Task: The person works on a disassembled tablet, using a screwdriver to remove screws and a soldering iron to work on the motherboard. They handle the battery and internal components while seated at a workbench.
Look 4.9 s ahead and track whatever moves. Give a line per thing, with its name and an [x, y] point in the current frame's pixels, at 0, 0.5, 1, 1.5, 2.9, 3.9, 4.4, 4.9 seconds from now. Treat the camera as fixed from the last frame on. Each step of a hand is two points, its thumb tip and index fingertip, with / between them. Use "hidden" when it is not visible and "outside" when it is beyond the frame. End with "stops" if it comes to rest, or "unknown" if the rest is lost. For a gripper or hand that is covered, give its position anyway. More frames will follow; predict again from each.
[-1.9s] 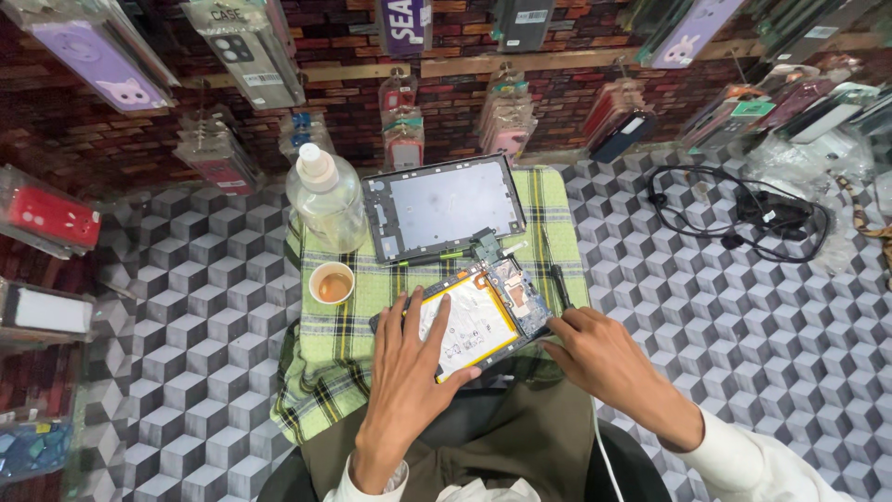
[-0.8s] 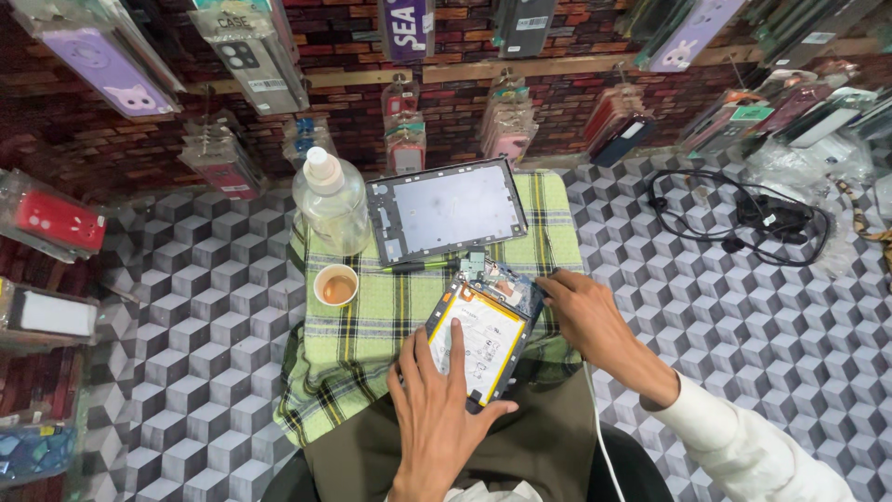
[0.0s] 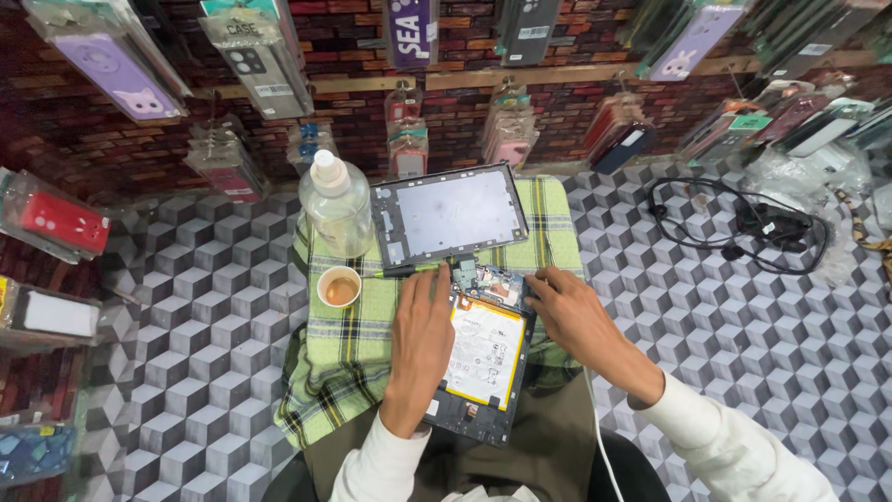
opened tablet with exposed battery: [478, 351] [478, 352] [483, 354] [486, 351] [492, 314] [493, 318] stops
left hand: [434, 307]/[441, 264] [456, 288]/[450, 258] [481, 296]/[455, 267] [484, 292]/[453, 255] [478, 244]/[448, 207] [449, 239]/[469, 233] [447, 242]/[468, 241] [442, 241]/[466, 230]
right hand: [531, 304]/[528, 280] [514, 323]/[524, 274] [501, 320]/[511, 273] [510, 289]/[512, 252] [528, 238]/[516, 236] [536, 234]/[518, 239] [523, 240]/[514, 246] [521, 243]/[510, 245]

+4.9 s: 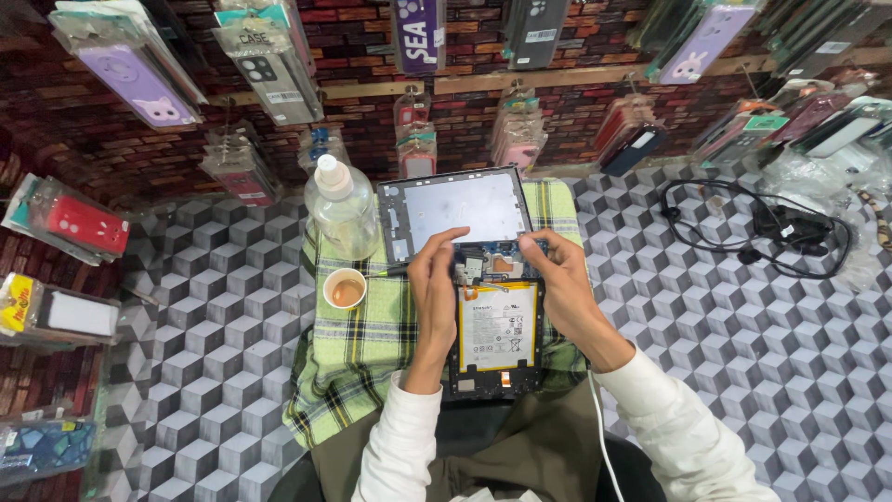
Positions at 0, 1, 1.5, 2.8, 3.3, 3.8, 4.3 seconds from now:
left hand: [447, 241]/[471, 230] [482, 263]/[473, 238] [468, 238]/[482, 255] [466, 238]/[481, 255] [464, 236]/[480, 253] [483, 258]/[478, 250] [489, 259]/[483, 246]
right hand: [526, 243]/[515, 245] [541, 240]/[528, 237] [538, 246]/[531, 240] [531, 246]/[523, 241] [522, 258]/[518, 245] [531, 258]/[519, 237] [525, 270]/[541, 224]

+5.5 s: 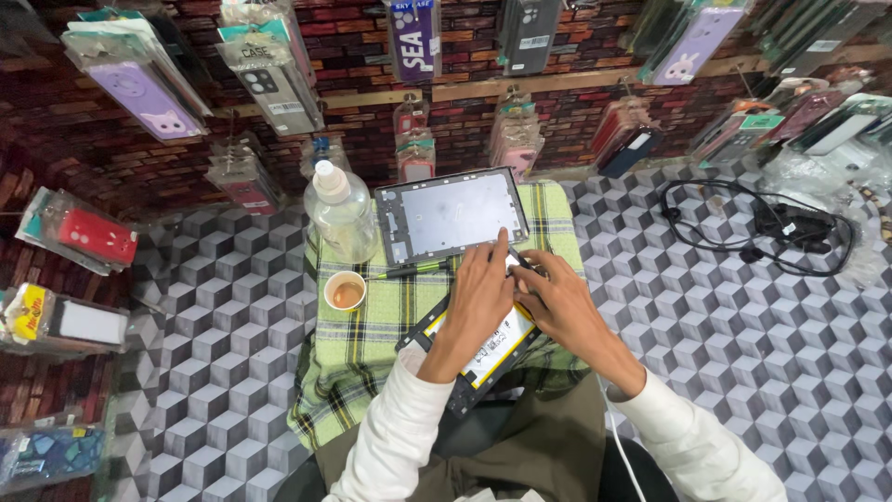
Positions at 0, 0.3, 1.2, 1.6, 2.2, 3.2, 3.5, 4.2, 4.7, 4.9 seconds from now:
opened tablet with exposed battery: [478, 336] [479, 337] [464, 322] [463, 325] [464, 324] [465, 327] [463, 328] stops
left hand: [507, 279]/[501, 229] [524, 309]/[510, 259] [452, 375]/[484, 317] [503, 361]/[505, 289] [485, 357]/[504, 287] [496, 339]/[507, 288] [511, 340]/[506, 287] [520, 351]/[511, 285] [500, 354]/[505, 283] [503, 356]/[506, 287]
right hand: [519, 297]/[514, 269] [523, 305]/[514, 280] [515, 305]/[515, 291] [524, 309]/[517, 293] [524, 315]/[518, 297] [543, 303]/[522, 286] [543, 303]/[518, 280] [563, 319]/[532, 298] [547, 324]/[529, 309] [549, 319]/[526, 301]

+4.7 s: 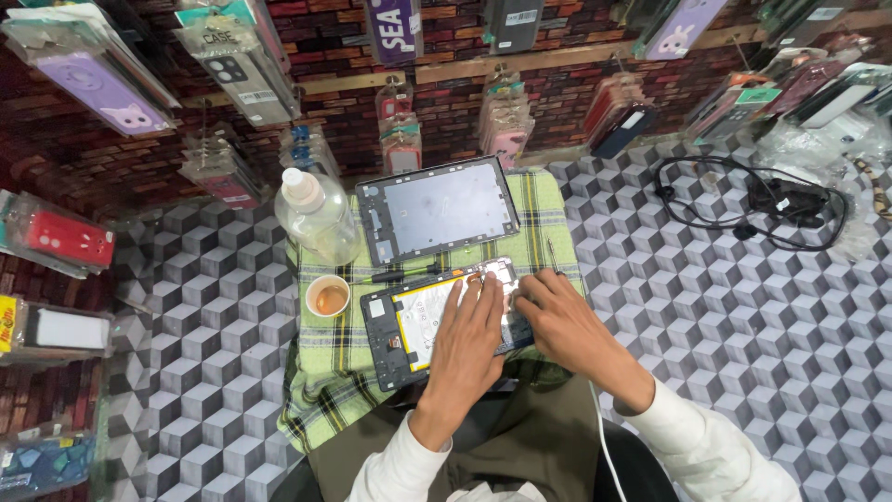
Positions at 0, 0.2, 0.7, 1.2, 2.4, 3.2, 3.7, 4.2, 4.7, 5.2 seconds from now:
black and green screwdriver: [400, 273] [400, 273] [400, 273] [400, 273] [446, 221] [445, 161] [504, 208] [475, 225] [472, 233] [469, 235]
left hand: [491, 354]/[495, 281] [494, 356]/[496, 286] [499, 359]/[499, 280] [499, 352]/[507, 311] [492, 348]/[495, 286] [490, 347]/[495, 279] [489, 348]/[493, 283] stops
right hand: [539, 322]/[520, 307] [541, 316]/[517, 300] [547, 315]/[532, 305] [479, 299]/[461, 278] [488, 222]/[475, 213] [467, 157]/[464, 161] [523, 197]/[524, 189] [487, 217]/[486, 212] [485, 221]/[485, 221] [479, 225]/[480, 225]

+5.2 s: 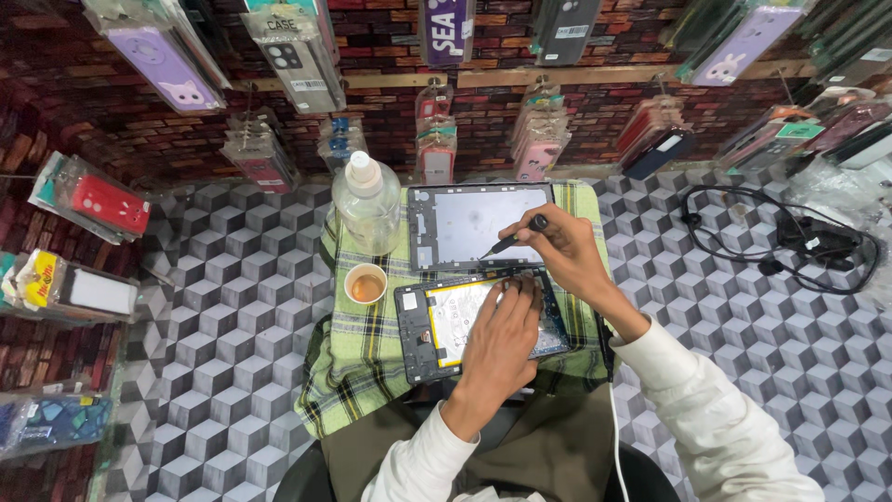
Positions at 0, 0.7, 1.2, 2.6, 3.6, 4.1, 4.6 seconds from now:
black and green screwdriver: [513, 238] [612, 257] [598, 259] stops
left hand: [520, 354]/[529, 293] [520, 355]/[532, 291] [519, 356]/[532, 294] [527, 363]/[537, 289] [522, 357]/[541, 288] [520, 356]/[536, 285] [577, 372]/[541, 276]
right hand: [521, 230]/[522, 230] [622, 243]/[623, 216] [610, 243]/[609, 221] [609, 241]/[610, 222] [611, 242]/[611, 223] stops

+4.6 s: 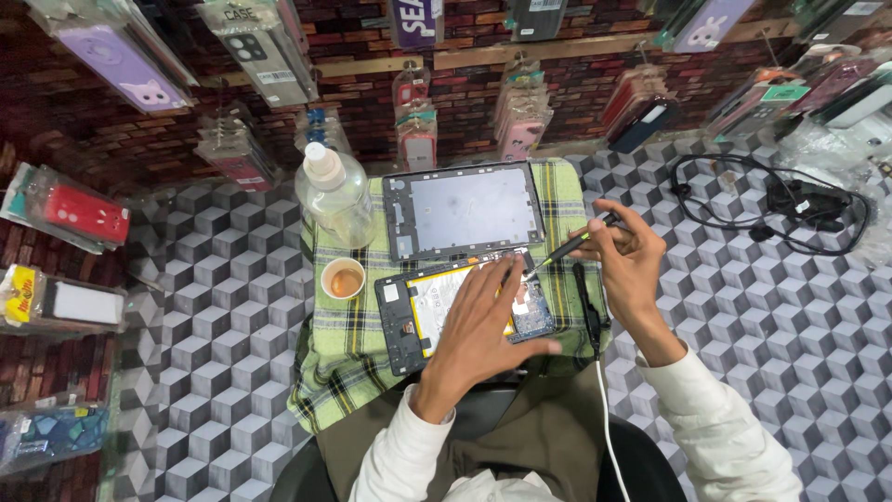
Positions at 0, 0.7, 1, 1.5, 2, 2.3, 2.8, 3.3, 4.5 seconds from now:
black and green screwdriver: [577, 241] [578, 239] [578, 239] [579, 243] [580, 246] [578, 247] [578, 251] [583, 259] [611, 238]
left hand: [558, 351]/[518, 257] [522, 286]/[519, 268] [520, 285]/[518, 276] [519, 285]/[515, 280] [517, 286]/[515, 281] [518, 287]/[516, 282] [516, 284]/[514, 279] [517, 285]/[515, 281] [522, 286]/[522, 258]
right hand: [592, 221]/[593, 202] [597, 218]/[595, 199] [596, 219]/[595, 200] [598, 225]/[602, 200] [597, 228]/[601, 204] [595, 230]/[600, 206] [583, 245]/[611, 218] [579, 261]/[629, 222] [592, 250]/[650, 212]

